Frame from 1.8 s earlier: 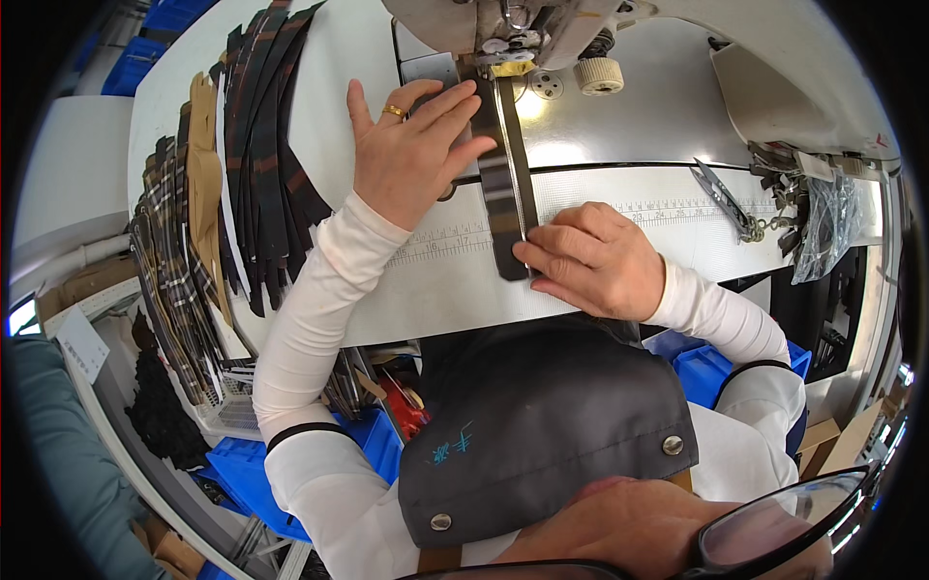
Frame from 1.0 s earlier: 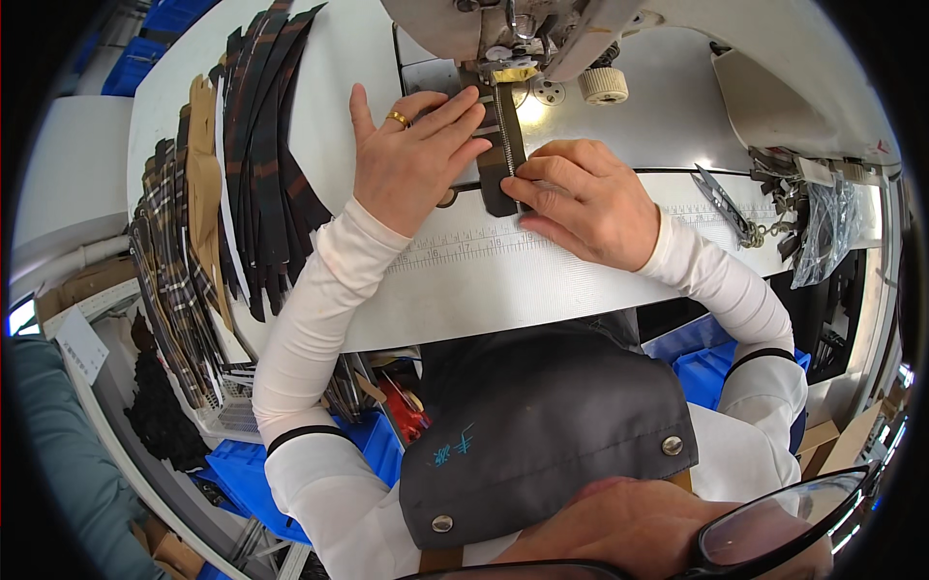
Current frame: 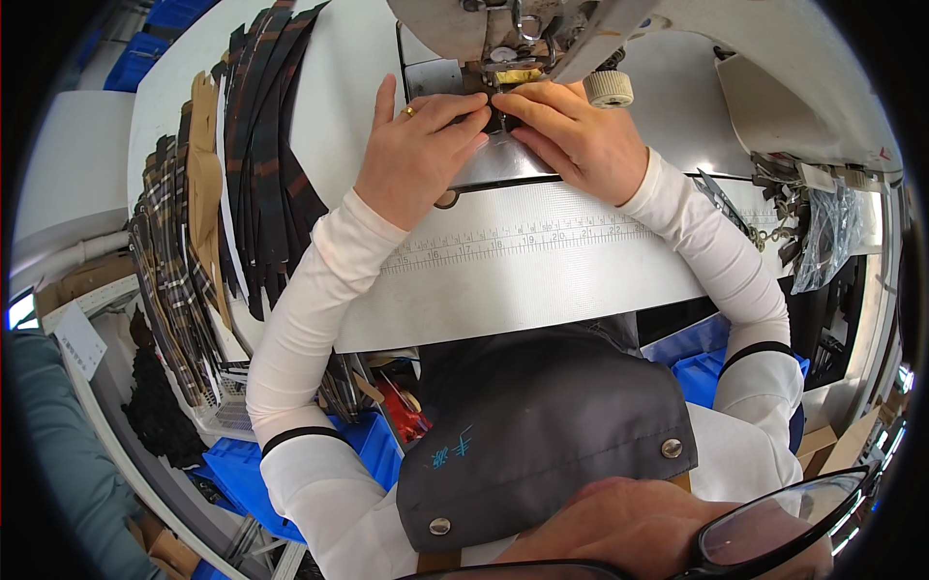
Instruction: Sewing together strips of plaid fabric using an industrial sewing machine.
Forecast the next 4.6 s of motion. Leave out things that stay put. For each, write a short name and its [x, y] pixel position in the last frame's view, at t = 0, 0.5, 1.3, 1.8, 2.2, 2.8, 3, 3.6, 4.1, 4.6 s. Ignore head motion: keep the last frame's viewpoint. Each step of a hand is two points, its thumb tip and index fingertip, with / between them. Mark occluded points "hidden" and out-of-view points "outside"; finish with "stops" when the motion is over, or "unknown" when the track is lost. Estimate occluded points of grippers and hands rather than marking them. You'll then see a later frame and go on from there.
zipper with plaid fabric edging: [496, 101] [498, 94] [495, 93] [491, 93] [491, 91] [485, 80] [465, 92] [385, 149] [300, 229] [508, 284]
left hand: [477, 144]/[482, 111] [471, 115]/[480, 100] [474, 125]/[483, 109] [449, 116]/[476, 100] [461, 128]/[478, 112] [453, 102]/[469, 82] [439, 95]/[459, 76] outside [327, 248]/[308, 212] [425, 357]/[434, 341]
right hand: [520, 136]/[498, 103] [549, 77]/[530, 84] [523, 107]/[511, 90] [538, 124]/[508, 106] [519, 138]/[511, 110] [513, 127]/[519, 95] [532, 111]/[532, 81] [578, 123]/[571, 96] [502, 209]/[482, 153] [615, 193]/[598, 186]

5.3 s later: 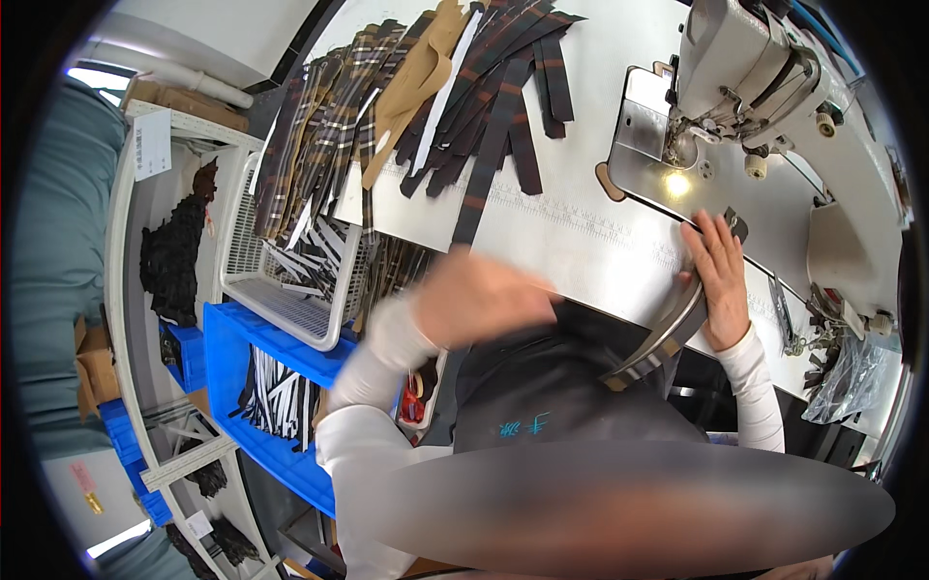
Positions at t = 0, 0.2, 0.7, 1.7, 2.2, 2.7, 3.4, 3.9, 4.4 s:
zipper with plaid fabric edging: [682, 312] [693, 285] [671, 290] [680, 274] [681, 266] [683, 264] [691, 266] [658, 242] [656, 246]
tan fabric strip: hidden [414, 58] [634, 231] [628, 249] [629, 239] stops
left hand: [537, 301]/[542, 285] [422, 84]/[416, 73] [553, 281]/[588, 253] [635, 215]/[656, 172] [642, 203]/[660, 166] [646, 197]/[662, 159] [642, 183]/[659, 155] [637, 168]/[646, 158] [638, 170]/[658, 155]
right hand: [684, 274]/[686, 225] [700, 240]/[706, 192] [681, 271]/[669, 217] [719, 244]/[713, 202] [718, 239]/[713, 200] [718, 233]/[717, 199] [721, 225]/[720, 197] [687, 204]/[684, 183] [683, 207]/[682, 183]

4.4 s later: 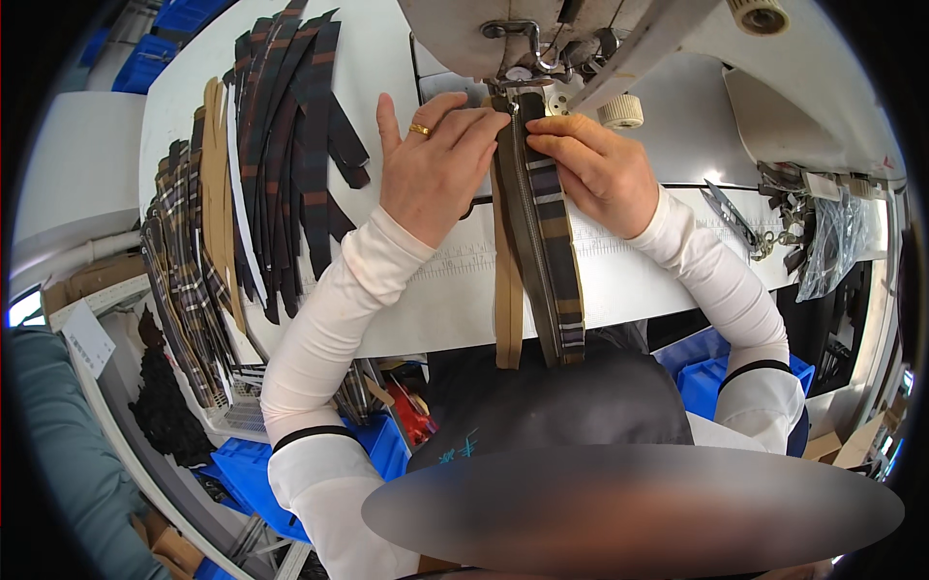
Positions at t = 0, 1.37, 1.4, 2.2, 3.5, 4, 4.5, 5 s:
tan fabric strip: [505, 246] [502, 267] stops
dark plaid fabric strip: hidden hidden hidden [302, 87] [442, 263] [417, 371] [418, 368] [435, 363]
bunch of dark plaid strips: [283, 157] [284, 130] [279, 133] [261, 156] stops
left hand: [484, 149]/[498, 121] [355, 166]/[349, 134] [330, 177]/[323, 146] [301, 90]/[300, 85] [426, 318]/[453, 280] [416, 330]/[433, 282] [399, 342]/[420, 307] [427, 320]/[446, 292]
right hand: [559, 165]/[542, 141] [536, 183]/[516, 142] [535, 182]/[516, 141] [533, 181]/[516, 141] [527, 176]/[508, 141] [527, 177]/[511, 140] [529, 178]/[513, 141] [528, 179]/[519, 145]

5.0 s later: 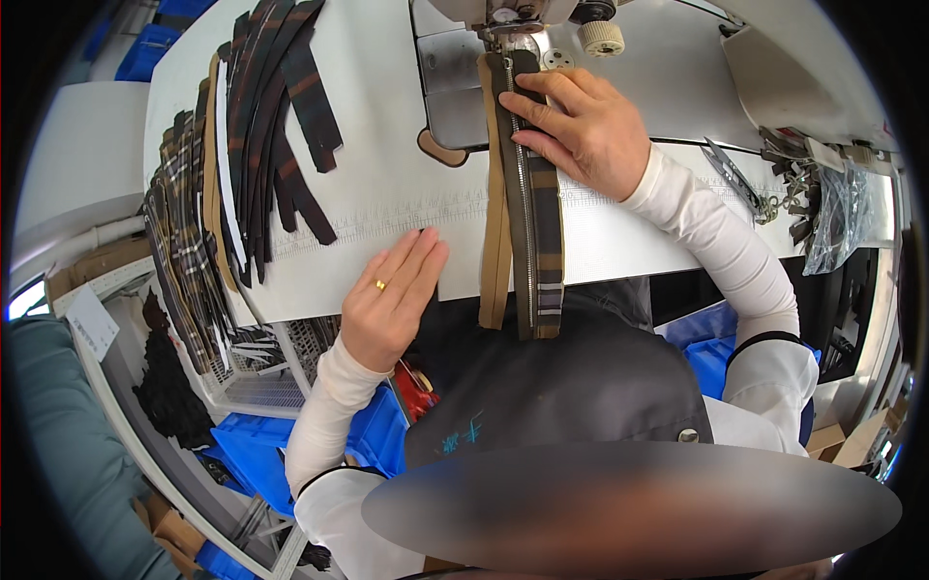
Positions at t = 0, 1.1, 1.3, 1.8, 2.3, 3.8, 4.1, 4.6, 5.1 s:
tan fabric strip: [495, 203] [495, 203] [495, 203] [495, 203] [495, 203] [510, 221] [509, 255] [510, 251] [498, 195]
dark plaid fabric strip: [430, 319] [481, 199] [478, 201] [484, 199] [474, 196] [493, 191] [494, 191] [495, 191] [479, 191]
left hand: [423, 276]/[441, 244] [462, 101]/[496, 76] [460, 104]/[495, 76] [460, 104]/[494, 79] [460, 106]/[498, 79] [470, 113]/[502, 77] [467, 107]/[505, 74] [474, 105]/[495, 73] [462, 83]/[482, 66]
right hand: [523, 133]/[514, 98] [527, 149]/[517, 106] [525, 149]/[516, 105] [526, 152]/[520, 99] [527, 150]/[521, 97] [528, 145]/[526, 87] [528, 139]/[526, 82] stops

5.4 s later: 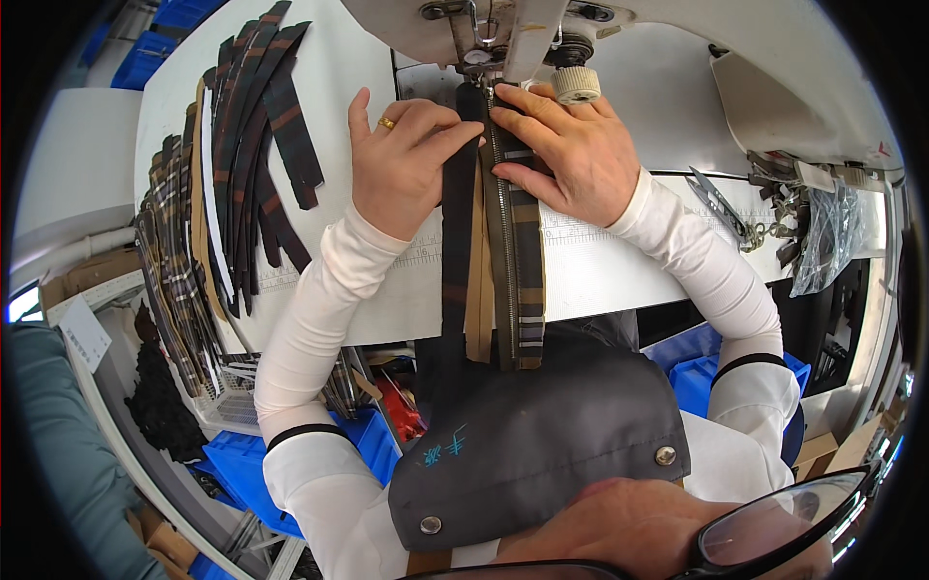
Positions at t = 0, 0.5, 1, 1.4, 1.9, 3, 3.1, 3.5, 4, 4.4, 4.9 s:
zipper with plaid fabric edging: [515, 229] [513, 230] [518, 229] [521, 221] [518, 210] [519, 207] [519, 207] [516, 218] [531, 227] stops
tan fabric strip: [478, 235] [478, 235] [491, 295] [492, 295] [491, 268] [494, 277] [494, 277] [477, 233] [494, 227] [501, 347] [502, 346]
dark plaid fabric strip: [456, 229] [466, 230] [477, 229] [482, 222] [474, 210] [480, 205] [479, 206] [426, 222] [475, 215] [487, 213] [488, 216]
left hand: [444, 141]/[472, 129] [446, 145]/[480, 132] [460, 167]/[476, 135] [465, 161]/[480, 125] [458, 145]/[476, 107] [460, 148]/[480, 107] [462, 146]/[481, 105] [462, 217]/[471, 180] [478, 292]/[488, 272] [487, 300]/[498, 286] [489, 302]/[498, 289]
right hand: [507, 168]/[507, 111] [506, 169]/[505, 113] [507, 170]/[508, 110] [507, 164]/[505, 106] [506, 145]/[506, 90] [536, 117]/[495, 79] [539, 116]/[496, 80] [589, 229]/[580, 180] [551, 329]/[523, 312] stops

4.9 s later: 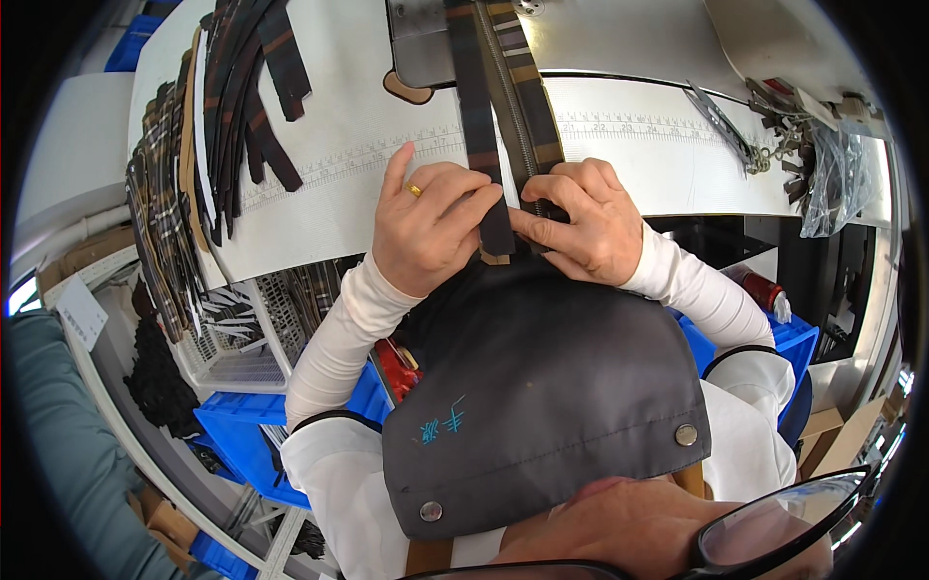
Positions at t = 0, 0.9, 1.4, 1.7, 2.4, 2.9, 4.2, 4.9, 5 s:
zipper with plaid fabric edging: [525, 116] [513, 122] [510, 133] [513, 130] [513, 124] [512, 110] [505, 102] [510, 93] [509, 93]
left hand: [480, 210]/[489, 189] [485, 203]/[481, 199] [459, 219]/[482, 204] [457, 218]/[486, 207] [459, 214]/[488, 206] [460, 218]/[486, 209] [463, 218]/[484, 210] [476, 20]/[496, 6] [475, 21]/[496, 7]
right hand: [549, 239]/[510, 214] [536, 242]/[527, 231] [540, 260]/[531, 233] [533, 180]/[505, 132] [539, 251]/[524, 240] [532, 252]/[519, 230] [544, 247]/[510, 210] stops

